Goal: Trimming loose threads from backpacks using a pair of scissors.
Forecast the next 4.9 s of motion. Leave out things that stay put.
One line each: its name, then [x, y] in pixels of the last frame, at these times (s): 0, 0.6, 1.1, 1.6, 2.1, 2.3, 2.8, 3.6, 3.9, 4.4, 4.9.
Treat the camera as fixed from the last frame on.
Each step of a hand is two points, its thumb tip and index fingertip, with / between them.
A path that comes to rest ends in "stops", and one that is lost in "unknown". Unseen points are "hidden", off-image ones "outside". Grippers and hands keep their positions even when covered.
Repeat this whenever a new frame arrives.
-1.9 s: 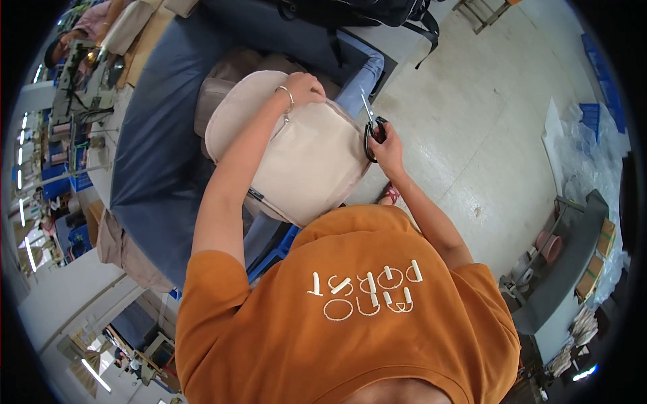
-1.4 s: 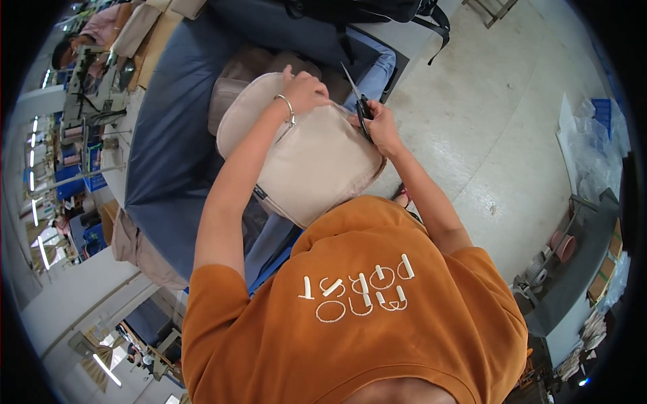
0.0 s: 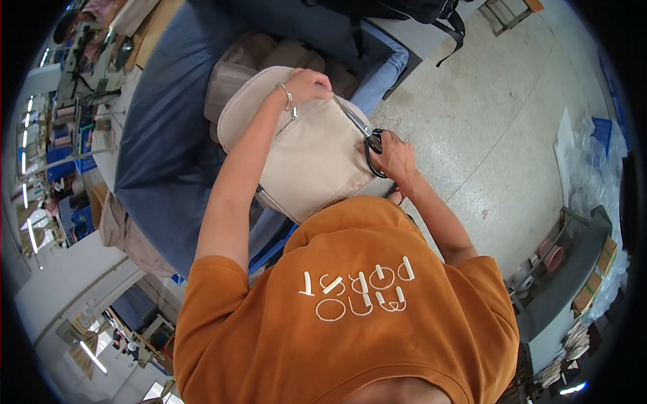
black-handled scissors: [368, 136] [364, 133] [366, 130] [368, 134] [377, 145] [401, 151] [394, 153] [378, 143] [376, 135] stops
beige backpack: [300, 144] [301, 144] [301, 142] [303, 143] [303, 144] [311, 142] [317, 143] [317, 142] stops
left hand: [329, 96]/[324, 93] [329, 98]/[325, 96] [332, 100]/[330, 98] [334, 101]/[332, 101] [339, 100]/[337, 102] [370, 120]/[366, 119] [345, 81]/[340, 79] [342, 82]/[338, 78] [343, 84]/[339, 79] [343, 85]/[340, 81] [328, 69]/[324, 58]
right hand: [360, 148]/[383, 142] [356, 144]/[380, 139] [357, 141]/[381, 134] [361, 144]/[385, 139] [370, 152]/[387, 152] [387, 154]/[399, 159] [381, 156]/[396, 159] [368, 151]/[388, 150] [365, 142]/[386, 140] [362, 137]/[382, 134] [363, 135]/[383, 138]

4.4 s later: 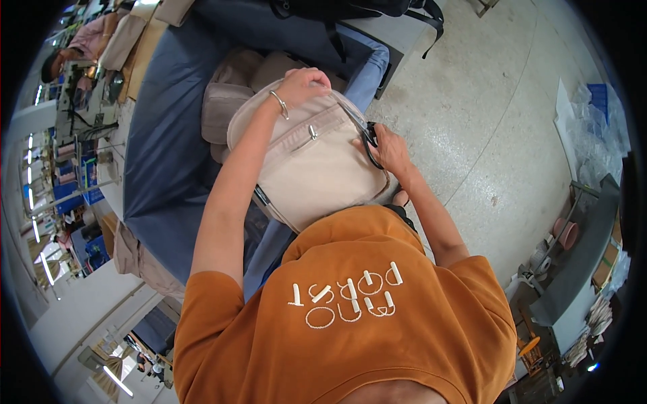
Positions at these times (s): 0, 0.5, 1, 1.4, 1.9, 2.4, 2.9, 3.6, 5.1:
black-handled scissors: [366, 133] [368, 133] [368, 123] [374, 125] [409, 121] [363, 143] [349, 143] [333, 141] [363, 121]
beige backpack: [310, 154] [310, 149] [307, 146] [311, 150] [283, 183] [294, 177] [288, 172] [287, 172] [292, 162]
left hand: [327, 92]/[324, 89] [310, 80]/[304, 69] [292, 209]/[279, 208] [282, 200]/[282, 200] [209, 207]/[210, 204] [291, 126]/[287, 127] [302, 134]/[289, 126] [303, 136]/[281, 111] [245, 177]/[252, 174]
right hand: [355, 142]/[375, 136] [355, 140]/[376, 140] [355, 128]/[376, 129] [361, 125]/[378, 130] [398, 114]/[399, 127] [354, 155]/[364, 150] [345, 158]/[362, 140] [330, 159]/[351, 146] [351, 127]/[366, 130]

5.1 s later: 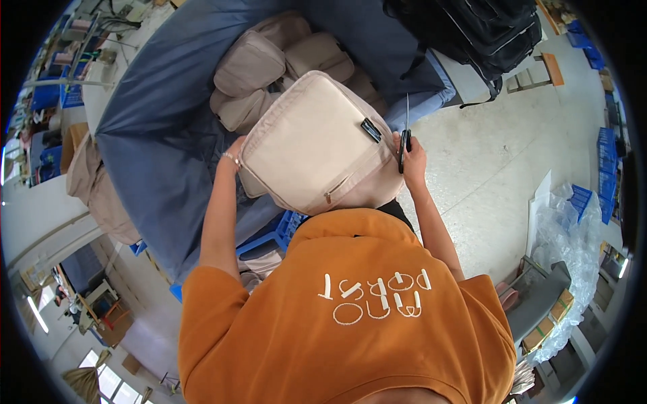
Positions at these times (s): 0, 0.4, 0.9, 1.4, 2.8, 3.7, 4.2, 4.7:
black-handled scissors: [406, 137] [416, 148] [435, 169] [407, 175] [426, 163] [410, 171] [406, 164] [402, 171]
beige backpack: [319, 143] [321, 140] [355, 201] [343, 149] [363, 146] [360, 143] stops
left hand: [258, 137]/[265, 138] [247, 151]/[261, 139] [321, 166]/[323, 162] [383, 111]/[375, 117] [399, 114]/[400, 112] [398, 113]/[398, 110] [399, 113]/[397, 111] [398, 109]/[399, 105]
right hand: [395, 138]/[403, 146] [410, 146]/[404, 155] [439, 172]/[412, 176] [392, 179]/[406, 174] [410, 161]/[417, 162] [397, 176]/[411, 183] [395, 165]/[411, 176] [394, 171]/[404, 182]

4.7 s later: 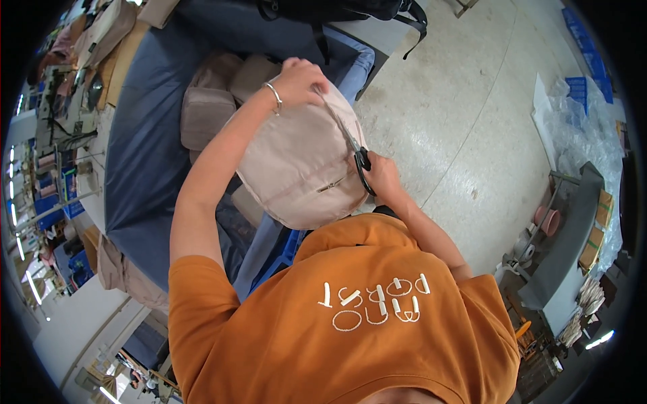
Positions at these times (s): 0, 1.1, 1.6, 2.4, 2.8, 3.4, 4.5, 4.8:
black-handled scissors: [360, 157] [348, 117] [342, 116] [348, 108] [379, 87] [339, 153] [348, 177] [349, 180]
beige backpack: [300, 151] [295, 155] [296, 155] [298, 152] [260, 202] [286, 194] stops
left hand: [320, 103]/[320, 98] [310, 86]/[316, 85] [314, 87]/[318, 84] [262, 196]/[261, 195] [233, 240]/[228, 244] [311, 151]/[307, 151] [299, 147]/[296, 144] [301, 148]/[297, 145]
right hand: [350, 161]/[368, 166] [338, 129]/[363, 120] [332, 127]/[356, 126] [334, 115]/[354, 115] [366, 98]/[370, 100] [330, 173]/[337, 163] [341, 193]/[361, 180] [338, 194]/[361, 182]

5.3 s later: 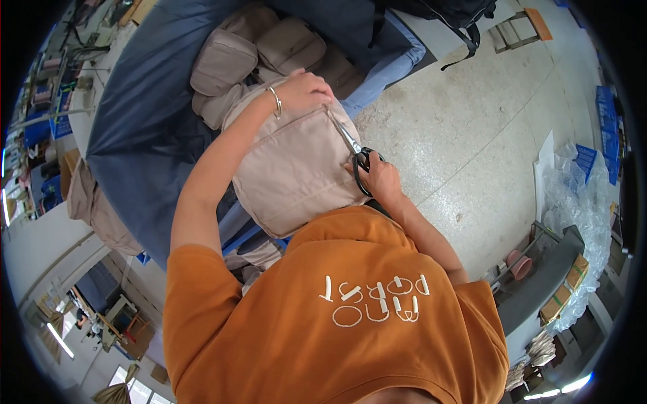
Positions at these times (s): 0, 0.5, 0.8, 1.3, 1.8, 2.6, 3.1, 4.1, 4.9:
black-handled scissors: [359, 154] [351, 140] [351, 142] [349, 137] [345, 127] [385, 152] [383, 137] [371, 54] [379, 70]
beige backpack: [294, 157] [295, 156] [296, 158] [296, 158] [299, 158] [312, 131] [253, 242] [253, 254] [253, 254]
left hand: [326, 105]/[325, 103] [314, 96]/[311, 93] [313, 94]/[310, 93] [309, 93]/[310, 92] [308, 88]/[314, 82] [269, 148]/[248, 155] [242, 294]/[234, 293] [282, 118]/[284, 123] [291, 65]/[296, 71]
right hand: [348, 167]/[372, 166] [338, 156]/[365, 150] [339, 155]/[365, 151] [337, 149]/[363, 147] [332, 137]/[359, 138] [381, 139]/[371, 152] [377, 127]/[374, 143] [361, 66]/[378, 54] [368, 85]/[381, 69]

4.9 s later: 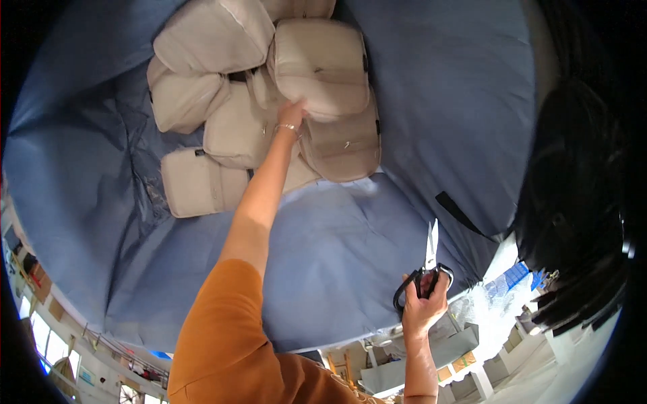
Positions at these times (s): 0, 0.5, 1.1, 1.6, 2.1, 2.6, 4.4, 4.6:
black-handled scissors: [429, 271] [426, 254] [431, 351] [400, 356] [388, 337] [390, 345] [386, 333] [381, 322]
beige backpack: [320, 69] [234, 351] outside [342, 384] [340, 348] [350, 373] [346, 385] [331, 353]
left hand: [304, 97]/[304, 108] [163, 304]/[169, 274] unknown
right hand: [404, 278]/[431, 273] [407, 259]/[426, 257] [404, 360]/[415, 348] [380, 363]/[384, 360] [372, 347]/[375, 339] [382, 356]/[395, 340] [375, 343]/[381, 332] [377, 332]/[375, 322]

